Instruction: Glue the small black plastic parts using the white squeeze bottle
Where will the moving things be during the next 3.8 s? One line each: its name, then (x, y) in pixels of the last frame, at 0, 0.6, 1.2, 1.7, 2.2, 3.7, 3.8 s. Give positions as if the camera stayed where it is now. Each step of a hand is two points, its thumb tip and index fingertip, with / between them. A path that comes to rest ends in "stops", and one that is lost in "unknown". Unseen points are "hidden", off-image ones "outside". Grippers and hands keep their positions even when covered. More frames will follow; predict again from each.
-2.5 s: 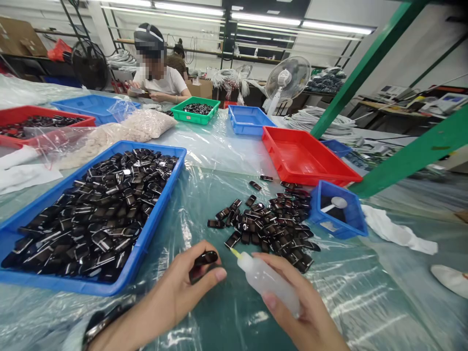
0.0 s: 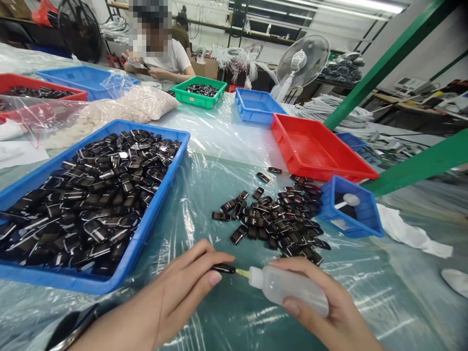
white squeeze bottle with yellow nozzle: (290, 289) (293, 289) (292, 285) (267, 249) (267, 246) stops
small black plastic part: (224, 268) (223, 270) (219, 260) (202, 233) (205, 237) hidden hidden
left hand: (218, 277)/(235, 258) (218, 273)/(238, 254) (214, 261)/(231, 246) (201, 237)/(210, 227) (199, 244)/(211, 227) unknown
right hand: (278, 291)/(271, 270) (282, 291)/(274, 271) (281, 287)/(272, 268) (267, 256)/(271, 233) (231, 261)/(210, 250) (285, 252)/(312, 224) (264, 250)/(269, 232)

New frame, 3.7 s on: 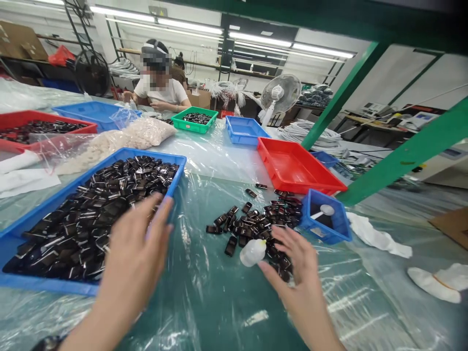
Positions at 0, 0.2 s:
right hand: (266, 254)/(284, 229) (251, 256)/(255, 240)

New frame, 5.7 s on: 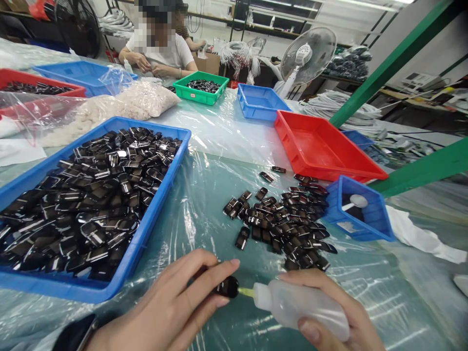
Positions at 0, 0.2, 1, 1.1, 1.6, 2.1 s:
white squeeze bottle with yellow nozzle: hidden (308, 295) (272, 264) stops
small black plastic part: (225, 287) (214, 262) (201, 236) (202, 240) (206, 248) (217, 277)
left hand: (218, 294)/(238, 261) (212, 267)/(230, 252) (199, 237)/(213, 235) (202, 242)/(215, 234) (205, 256)/(220, 244) (210, 277)/(229, 263)

